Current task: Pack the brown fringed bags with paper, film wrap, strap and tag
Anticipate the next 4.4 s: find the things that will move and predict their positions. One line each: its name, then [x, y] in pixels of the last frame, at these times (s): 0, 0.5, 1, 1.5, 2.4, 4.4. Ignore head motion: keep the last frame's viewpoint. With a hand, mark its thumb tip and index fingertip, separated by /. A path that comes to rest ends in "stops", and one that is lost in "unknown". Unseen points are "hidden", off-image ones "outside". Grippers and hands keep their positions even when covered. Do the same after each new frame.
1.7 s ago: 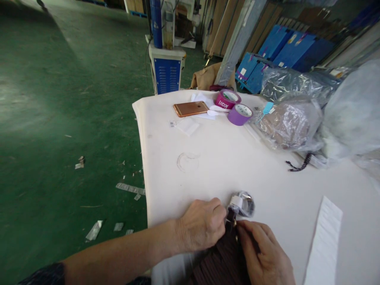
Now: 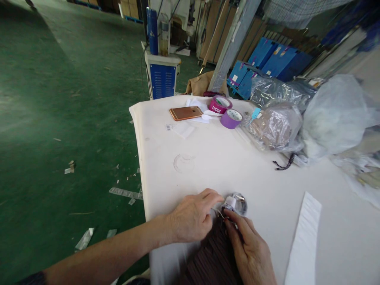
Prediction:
brown fringed bag: [213, 257] [212, 266] [212, 267] [213, 270] [229, 266] outside
left hand: [207, 216]/[225, 204] [211, 210]/[216, 217] [215, 216]/[221, 213] [216, 217]/[220, 221] [218, 211]/[215, 208] outside/[235, 246]
right hand: [230, 225]/[224, 213] [232, 224]/[225, 214] [228, 220]/[221, 216] [231, 221]/[224, 218] [246, 230]/[242, 218] [236, 228]/[228, 237]

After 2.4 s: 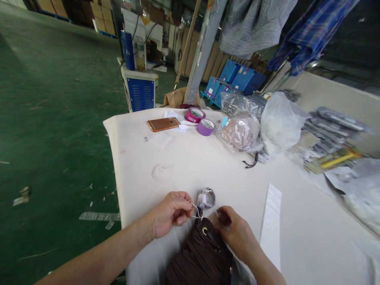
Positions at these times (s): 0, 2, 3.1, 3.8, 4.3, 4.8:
brown fringed bag: [201, 257] outside outside [225, 265] [215, 270] [211, 277]
coiled strap wrapped in film: [206, 198] [206, 198] [206, 198] [234, 232] [226, 260] [220, 265]
brown cardboard hang tag: hidden [208, 235] hidden [199, 205] stops
left hand: [191, 210]/[189, 208] [206, 275]/[209, 241] [190, 196]/[189, 191] [236, 232]/[228, 219] [239, 272]/[228, 262] [232, 278]/[227, 271]
right hand: [221, 225]/[217, 215] [208, 222]/[201, 232] [238, 249]/[229, 235] unknown

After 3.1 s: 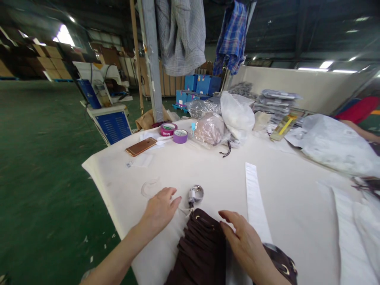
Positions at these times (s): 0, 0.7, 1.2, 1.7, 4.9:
brown fringed bag: [217, 257] [211, 236] [206, 244] [207, 252] [213, 258]
coiled strap wrapped in film: [195, 194] [217, 211] [215, 233] [212, 240] hidden
left hand: [176, 198]/[176, 195] [217, 209]/[212, 203] [222, 236]/[217, 235] [219, 243]/[218, 242] [212, 251]/[206, 251]

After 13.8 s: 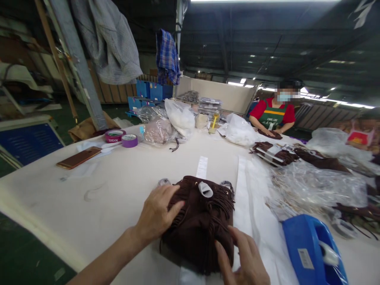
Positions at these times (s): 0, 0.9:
left hand: [180, 204]/[180, 189] [195, 241]/[191, 225]

